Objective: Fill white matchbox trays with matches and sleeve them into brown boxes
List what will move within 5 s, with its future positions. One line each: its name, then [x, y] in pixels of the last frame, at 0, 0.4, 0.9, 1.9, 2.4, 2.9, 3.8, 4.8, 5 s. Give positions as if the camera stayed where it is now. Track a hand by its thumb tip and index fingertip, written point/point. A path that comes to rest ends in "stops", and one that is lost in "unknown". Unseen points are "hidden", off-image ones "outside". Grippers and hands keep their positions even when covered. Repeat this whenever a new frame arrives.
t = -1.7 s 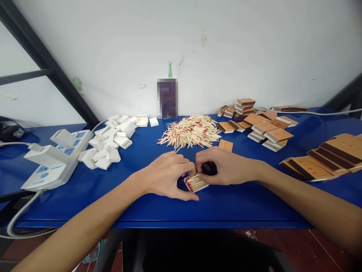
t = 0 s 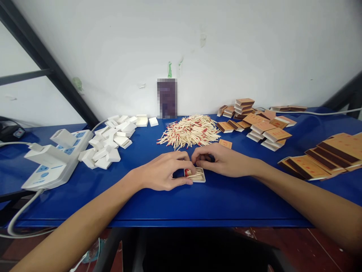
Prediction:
left hand: [193, 184]/[193, 177] [194, 188]/[189, 178] [190, 182]/[187, 179] [187, 183]/[187, 169] [188, 183]/[186, 174] [182, 158]/[181, 157] [177, 155]/[185, 157] [188, 151]/[187, 154] [189, 152]/[187, 154]
right hand: [196, 164]/[194, 168] [188, 162]/[189, 162] [193, 162]/[194, 164] [198, 168]/[202, 171] [201, 171]/[205, 172] [206, 141]/[206, 141] [202, 143]/[205, 146] [187, 153]/[186, 157] [187, 155]/[188, 159]

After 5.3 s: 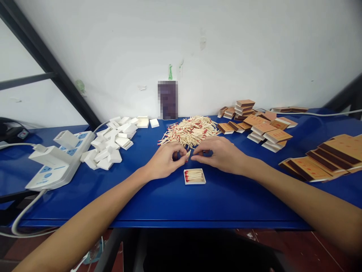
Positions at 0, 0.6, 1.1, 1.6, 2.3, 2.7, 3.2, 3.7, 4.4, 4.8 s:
small bunch of red-tipped matches: [188, 155] [188, 162] [188, 162] [189, 162] [191, 162] [191, 161] [192, 163] [190, 163] [189, 162] [191, 165]
left hand: [188, 156]/[186, 160] [184, 155]/[182, 158] [180, 159]/[179, 161] [181, 162]/[184, 161] [180, 155]/[181, 160] [192, 181]/[187, 171] [187, 165]/[186, 165] [182, 162]/[184, 160] [182, 162]/[186, 162] [182, 162]/[188, 164]
right hand: [192, 157]/[195, 158] [202, 150]/[203, 150] [198, 152]/[198, 154] [200, 153]/[192, 154] [197, 158]/[191, 158] [204, 166]/[203, 167] [199, 166]/[199, 167] [196, 163]/[193, 165] [192, 162]/[193, 165] [204, 144]/[207, 148]

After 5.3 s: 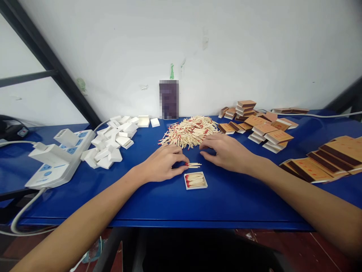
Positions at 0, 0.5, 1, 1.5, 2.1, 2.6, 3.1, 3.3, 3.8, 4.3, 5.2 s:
small bunch of red-tipped matches: [193, 165] [191, 165] [191, 164] [191, 164] [190, 164] [191, 162] [192, 160] [192, 160] [195, 176] [195, 175] [195, 172]
left hand: [187, 167]/[189, 165] [187, 166]/[188, 164] [188, 167]/[188, 164] [187, 166]/[186, 163] [180, 159]/[183, 159] [187, 166]/[187, 160] [187, 163]/[186, 162] [186, 163]/[185, 163] [191, 182]/[190, 178] [192, 189]/[188, 174] [192, 181]/[189, 173]
right hand: [202, 152]/[202, 153] [194, 165]/[193, 166] [211, 147]/[213, 151] [203, 151]/[196, 153] [190, 159]/[186, 160] [190, 165]/[189, 163] [192, 161]/[190, 164] [192, 161]/[191, 164] [197, 181]/[199, 182] [199, 176]/[198, 177] [197, 169]/[203, 170]

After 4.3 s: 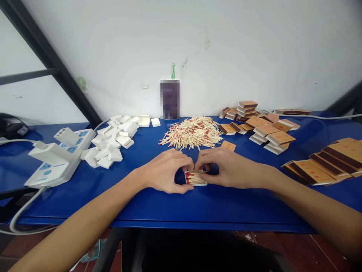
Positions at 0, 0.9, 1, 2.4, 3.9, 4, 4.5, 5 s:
white matchbox tray: [196, 178] [196, 174] [196, 174] [195, 171] [193, 166] stops
brown matchbox sleeve: [228, 147] [228, 147] [228, 147] hidden [210, 167] stops
small bunch of red-tipped matches: [195, 176] [196, 173] [196, 173] [194, 170] [192, 166] stops
left hand: [192, 189]/[188, 174] [192, 181]/[189, 173] [192, 181]/[190, 172] [192, 180]/[188, 165] [190, 173]/[185, 166] stops
right hand: [200, 177]/[199, 178] [198, 170]/[203, 171] [198, 166]/[202, 170] unknown

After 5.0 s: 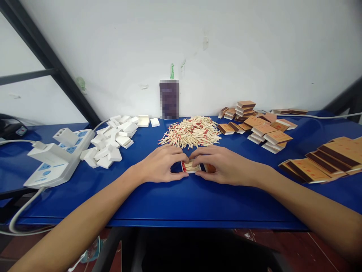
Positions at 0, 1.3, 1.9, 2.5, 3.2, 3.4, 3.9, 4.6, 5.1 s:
white matchbox tray: [192, 167] [191, 166] [191, 165] [193, 164] [194, 160] [193, 160] [197, 162] [195, 166] [195, 172]
brown matchbox sleeve: [209, 167] [211, 164] [208, 164] [209, 164] [210, 162] [208, 161] [204, 161] [197, 166] [196, 172]
left hand: [188, 174]/[186, 166] [189, 176]/[193, 160] [187, 172]/[194, 164] [187, 169]/[193, 166] [187, 165]/[197, 157] [187, 165]/[196, 157] [192, 168]/[204, 151] [189, 175]/[191, 158] [189, 176]/[185, 168]
right hand: [198, 172]/[194, 170] [218, 171]/[208, 161] [209, 173]/[203, 161] [209, 173]/[205, 161] [207, 170]/[205, 160] [207, 168]/[204, 159] [202, 169]/[201, 159] [200, 173]/[190, 164] [197, 178]/[187, 170]

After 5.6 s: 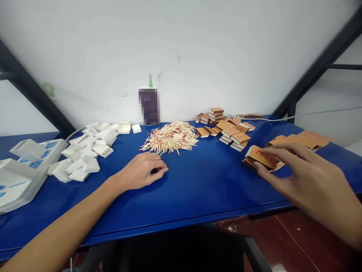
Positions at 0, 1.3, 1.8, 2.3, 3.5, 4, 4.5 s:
white matchbox tray: hidden hidden hidden [110, 140] [173, 171] [177, 180] [175, 183]
brown matchbox sleeve: [225, 126] [225, 126] [225, 126] [224, 127] [194, 164] stops
left hand: [166, 170]/[166, 172] [168, 170]/[166, 173] [156, 156]/[155, 157] [111, 143]/[115, 135] [172, 162]/[176, 157] [171, 173]/[172, 171] [172, 179]/[167, 177]
right hand: [259, 160]/[258, 152] [258, 165]/[235, 159] [231, 149]/[227, 138] [228, 138]/[227, 133] [182, 150]/[187, 148] [189, 144]/[189, 146] [188, 149]/[189, 151]

